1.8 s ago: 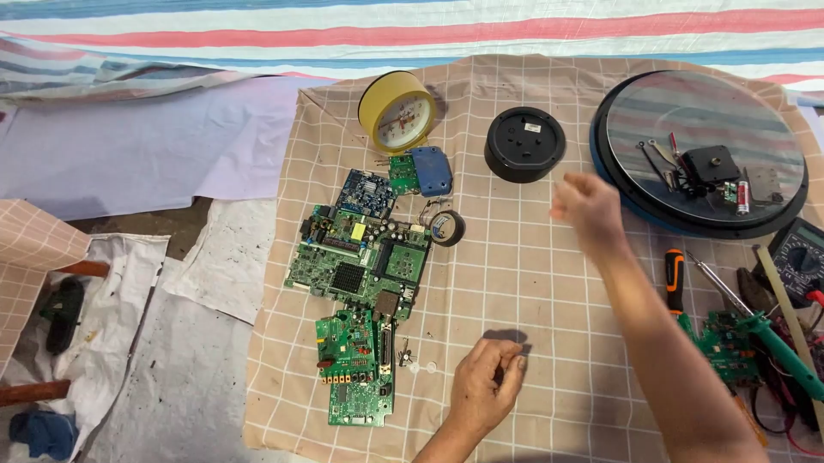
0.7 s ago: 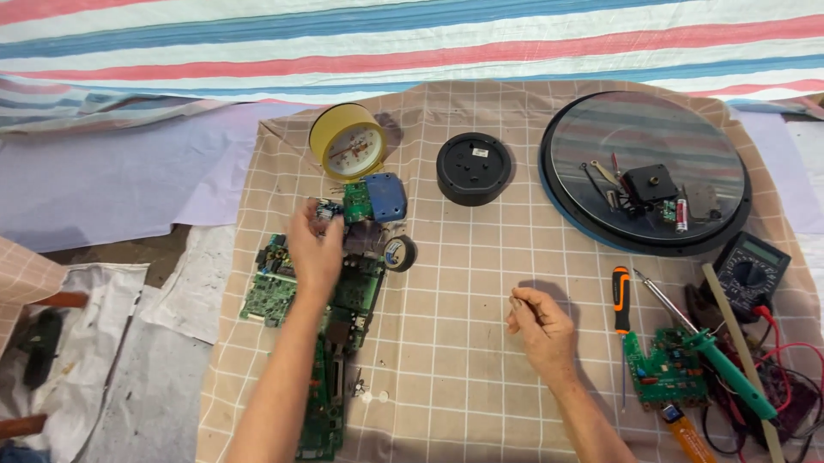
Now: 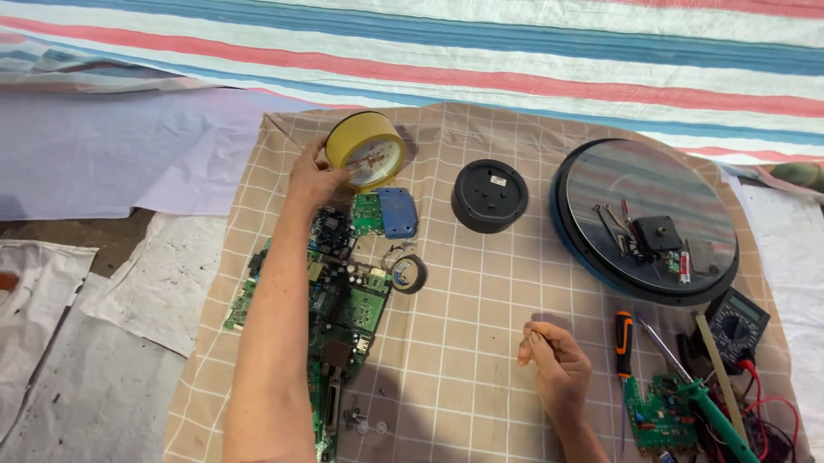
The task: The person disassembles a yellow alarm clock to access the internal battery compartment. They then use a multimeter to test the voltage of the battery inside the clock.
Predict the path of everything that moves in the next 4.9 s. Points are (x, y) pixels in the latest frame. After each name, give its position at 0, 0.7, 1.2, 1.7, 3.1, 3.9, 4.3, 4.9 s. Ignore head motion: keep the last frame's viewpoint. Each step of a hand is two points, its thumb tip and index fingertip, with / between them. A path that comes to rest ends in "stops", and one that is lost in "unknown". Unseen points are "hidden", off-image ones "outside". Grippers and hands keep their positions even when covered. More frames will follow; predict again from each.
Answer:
yellow alarm clock: (366, 150) (346, 120) (491, 412) (498, 451) (495, 439) (456, 461) stops
left hand: (351, 175)/(327, 137) (330, 158)/(304, 123) outside/(444, 395) outside/(454, 428) outside/(431, 397) (401, 421)/(452, 391) (403, 422)/(450, 382) (420, 462)/(449, 387)
right hand: (534, 341)/(528, 329) (533, 334)/(530, 325) (556, 376)/(544, 356) outside/(518, 422) outside/(542, 441) outside outside outside

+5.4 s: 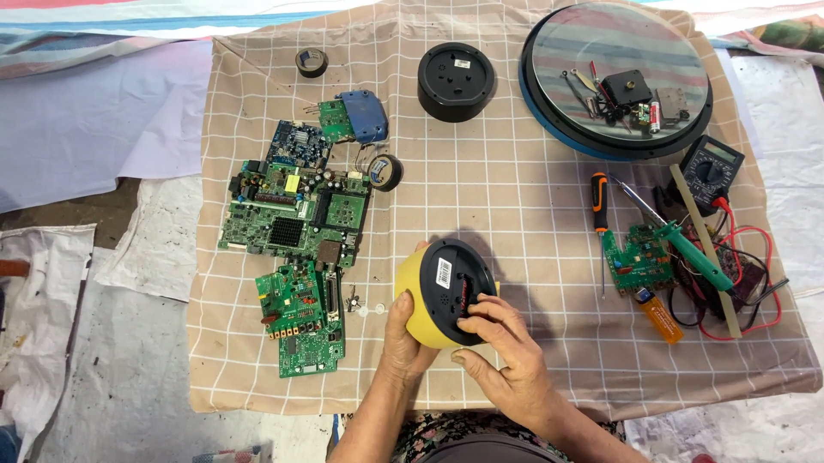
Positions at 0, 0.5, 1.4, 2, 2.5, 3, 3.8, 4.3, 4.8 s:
yellow alarm clock: (440, 293) (465, 292) (469, 296) (487, 305) (495, 307) (503, 310) (500, 314) (494, 298) (502, 311)
black clock back cover: (458, 291) hidden hidden hidden hidden (475, 302) (472, 308) (464, 289) (474, 304)
left hand: (409, 296)/(428, 247) (400, 283)/(413, 247) (413, 261)/(463, 255) (467, 291)/(460, 249) (475, 305)/(464, 256) (511, 359)/(463, 246) (493, 357)/(473, 254) (490, 335)/(461, 234) (500, 351)/(473, 250)
right hand: (458, 351)/(462, 324) (525, 304)/(504, 289) (504, 278)/(480, 282) (482, 352)/(501, 243) (504, 346)/(498, 250) (525, 323)/(500, 246) (523, 323)/(490, 252) (550, 250)/(517, 229) (512, 322)/(496, 250)

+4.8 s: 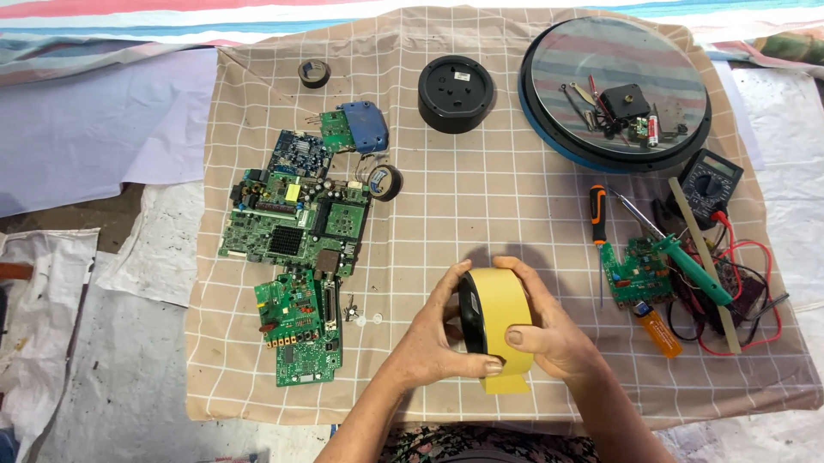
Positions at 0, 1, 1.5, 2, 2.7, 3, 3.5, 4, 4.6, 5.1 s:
yellow alarm clock: (500, 324) (514, 329) (512, 312) (519, 284) (511, 202) (515, 181) stops
black clock back cover: (471, 316) (481, 322) (476, 307) (445, 282) (418, 273) (421, 281) (455, 277) (478, 273) (495, 268) (478, 260)
left hand: (497, 365)/(471, 262) (506, 378)/(485, 261) (498, 355)/(470, 253) (445, 291)/(444, 222) (358, 254)/(434, 237) (359, 270)/(441, 259) (411, 276)/(471, 253) (455, 294)/(438, 258) (451, 289)/(435, 265) (448, 270)/(440, 254)
right hand: (509, 335)/(495, 262) (526, 348)/(509, 265) (522, 329)/(508, 254) (555, 265)/(515, 227) (555, 183)/(528, 181) (550, 192)/(578, 178) (471, 334)/(483, 299) (509, 303)/(504, 285) (504, 299)/(507, 292) (496, 291)/(496, 286)

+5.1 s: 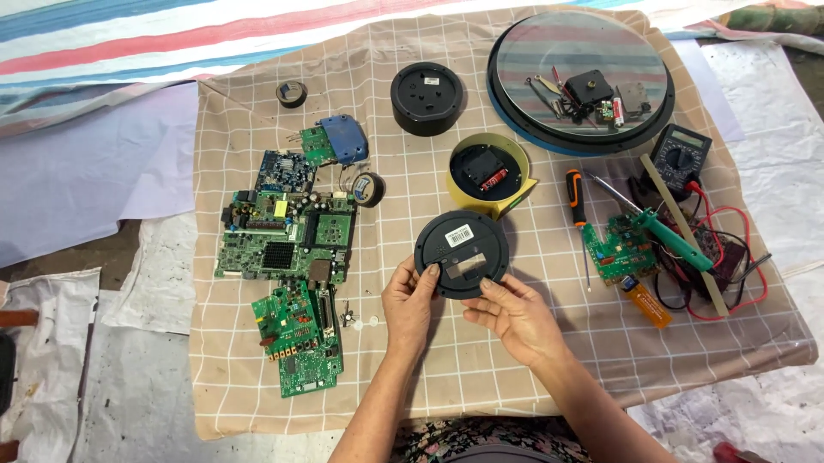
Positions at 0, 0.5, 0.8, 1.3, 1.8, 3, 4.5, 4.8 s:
yellow alarm clock: (489, 174) (489, 174) (489, 174) (489, 174) (487, 175) (469, 256) stops
black clock back cover: (461, 253) (459, 260) (457, 255) (454, 250) (453, 248) (412, 168) stops
left hand: (433, 266)/(425, 252) (434, 277)/(418, 255) (437, 279)/(409, 257) (435, 328)/(438, 313) (426, 254)/(408, 226) (488, 322)/(424, 246) (454, 320)/(437, 296) (454, 321)/(435, 294)
right hand: (480, 281)/(480, 276) (482, 280)/(487, 263) (481, 281)/(486, 265) (505, 281)/(503, 269) (497, 221)/(500, 191) (502, 268)/(497, 245) (569, 228)/(580, 219) (575, 211)/(583, 185)

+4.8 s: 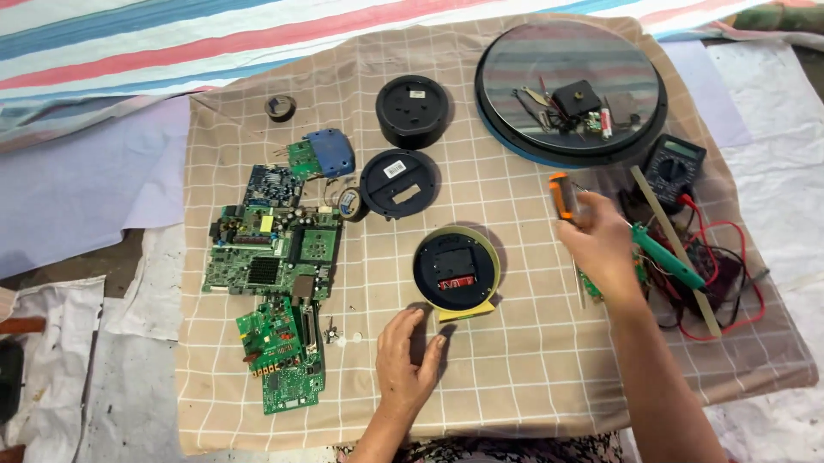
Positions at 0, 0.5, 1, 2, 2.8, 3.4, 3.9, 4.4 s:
orange and black screwdriver: (566, 219) (576, 273) (572, 273) (621, 240) (562, 230) stops
green soldering iron: (642, 238) (642, 238) (642, 238) (642, 238) (640, 237) (671, 249) (633, 381) (525, 355)
left hand: (439, 338)/(419, 311) (443, 332)/(411, 299) (480, 327)/(413, 252) (479, 323)/(408, 247) (472, 317)/(408, 249) (477, 316)/(413, 248) (500, 386)/(498, 351) (498, 361)/(520, 334)
right hand: (564, 225)/(574, 198) (562, 276)/(570, 263) (559, 271)/(568, 264) (586, 242)/(602, 242) (655, 261)/(668, 249) (720, 291)/(743, 274) (759, 438)/(748, 409) unknown

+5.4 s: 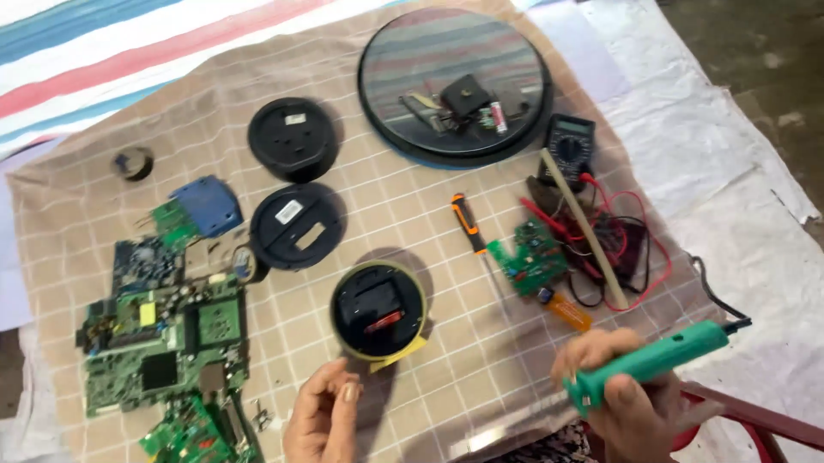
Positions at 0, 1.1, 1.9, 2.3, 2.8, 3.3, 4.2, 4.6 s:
green soldering iron: (595, 388) (627, 369) (471, 243) stops
black multimeter: (568, 147) (568, 147) (568, 147) (563, 149) (576, 144) (661, 93) outside outside
red and black test leads: (614, 238) (614, 238) (614, 238) (594, 243) (604, 234) (604, 233) (455, 391) (432, 346)
long beige glue stick: (585, 228) (585, 228) (585, 228) (585, 228) (589, 215) (530, 277) (536, 272) (519, 255)
left hand: (352, 387)/(344, 364) (575, 224)/(567, 221) (442, 335)/(442, 325) (490, 357)/(491, 353) (472, 380)/(469, 372) (466, 406)/(467, 394) unknown
right hand: (621, 379)/(593, 362) (646, 346)/(634, 352) (575, 259)/(567, 251) (576, 190)/(593, 198) (603, 166)/(602, 161) (698, 176)/(708, 174) (497, 364)/(482, 379) (587, 228)/(585, 222)

